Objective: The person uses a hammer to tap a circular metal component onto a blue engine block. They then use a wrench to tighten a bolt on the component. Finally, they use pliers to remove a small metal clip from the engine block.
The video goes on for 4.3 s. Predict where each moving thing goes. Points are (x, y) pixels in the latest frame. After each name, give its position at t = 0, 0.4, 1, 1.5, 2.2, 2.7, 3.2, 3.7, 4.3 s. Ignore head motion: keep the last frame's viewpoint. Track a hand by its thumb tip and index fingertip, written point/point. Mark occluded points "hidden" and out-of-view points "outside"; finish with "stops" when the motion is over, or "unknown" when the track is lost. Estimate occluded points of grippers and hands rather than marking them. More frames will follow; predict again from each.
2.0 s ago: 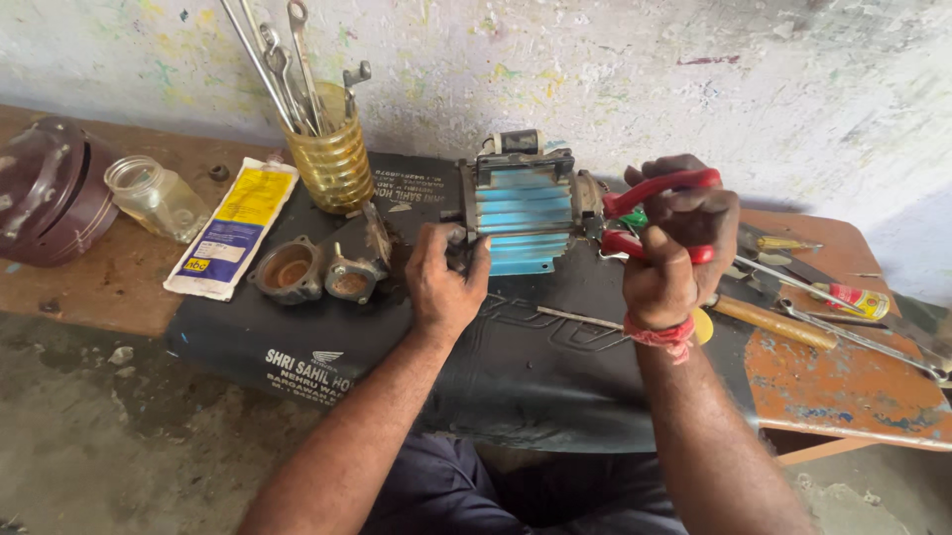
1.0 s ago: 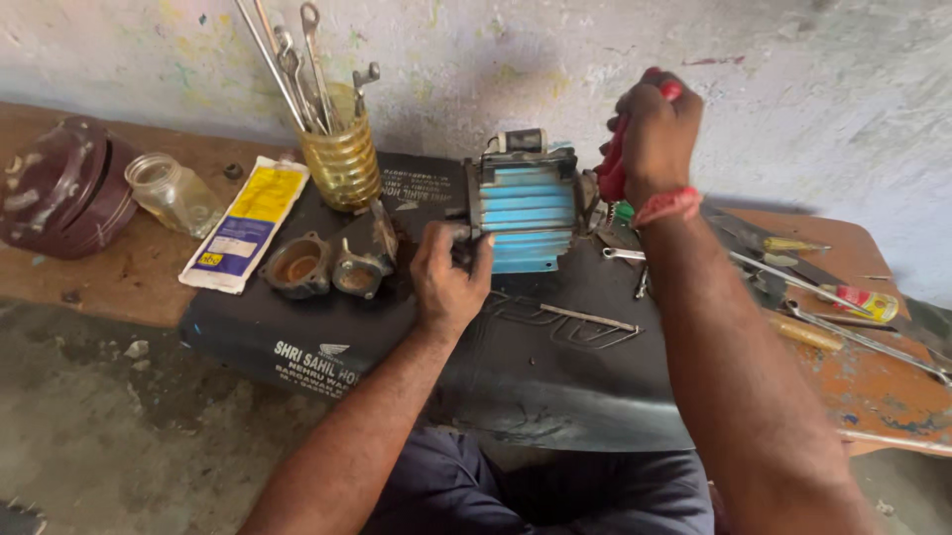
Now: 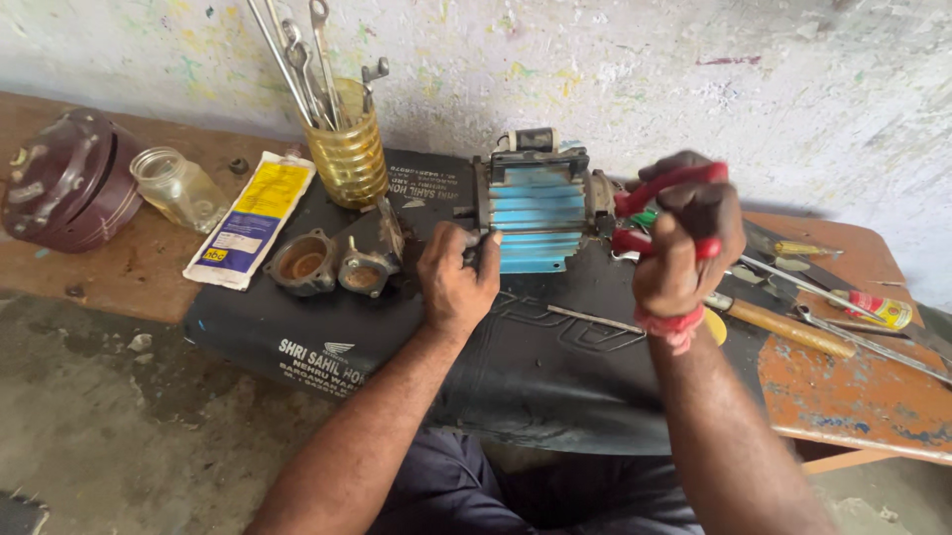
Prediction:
red-handled pliers: (652, 218) (635, 154) (637, 174) (641, 218) (645, 239) (667, 227) (662, 215) (660, 187) (644, 153)
right hand: (667, 220)/(667, 199) (661, 89)/(664, 88) (655, 144)/(657, 151) (646, 221)/(645, 192) (676, 244)/(675, 207) (698, 239)/(709, 199) (677, 219)/(683, 198) (685, 173)/(679, 150) (653, 107)/(650, 108)

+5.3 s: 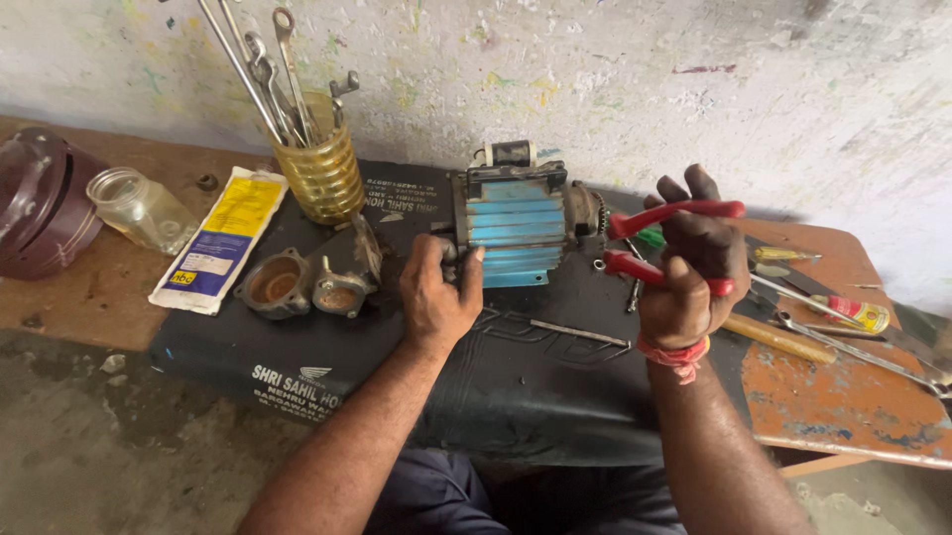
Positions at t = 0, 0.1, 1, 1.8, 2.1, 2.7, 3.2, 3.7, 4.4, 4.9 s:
red-handled pliers: (649, 245) (646, 243) (633, 240) (557, 313) (562, 313) (572, 296) (674, 236) (640, 247) (634, 236) (670, 236)
left hand: (480, 251)/(455, 257) (480, 251)/(455, 257) (479, 251)/(452, 256) (463, 291)/(458, 253) (465, 294)/(459, 251) (464, 300)/(458, 255) (483, 302)/(454, 249) stops
right hand: (675, 259)/(685, 212) (673, 263)/(679, 216) (650, 252)/(641, 215) (541, 339)/(527, 319) (546, 337)/(532, 318) (550, 306)/(567, 292) (727, 231)/(711, 193) (665, 265)/(658, 219) (650, 242)/(637, 212) (704, 250)/(704, 198)

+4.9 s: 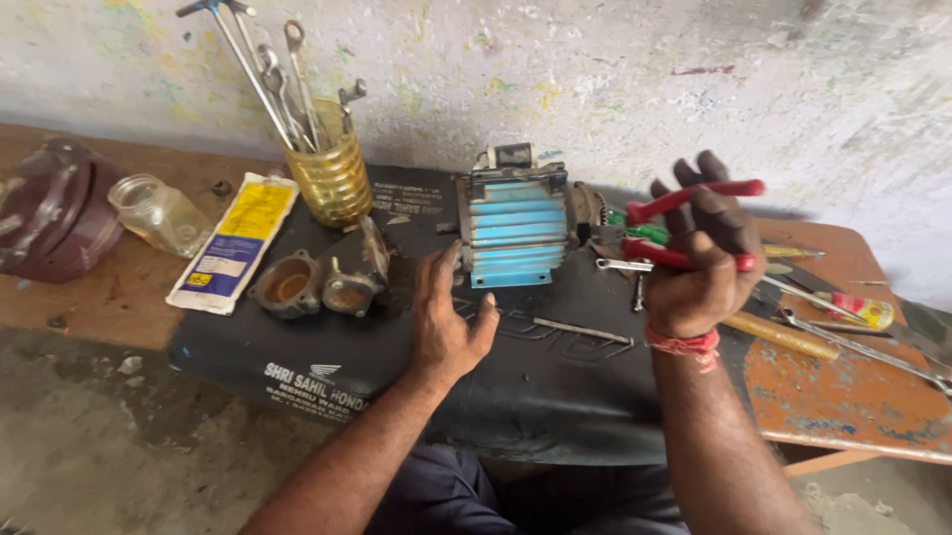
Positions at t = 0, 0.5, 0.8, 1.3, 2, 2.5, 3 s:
red-handled pliers: (669, 230) (640, 238) (615, 165) (635, 213) (646, 232) (639, 240) (629, 235)
right hand: (702, 243)/(702, 193) (656, 256)/(658, 228) (634, 131)/(624, 132) (646, 201)/(649, 189) (675, 246)/(679, 202) (656, 261)/(666, 211) (640, 233)/(641, 218)

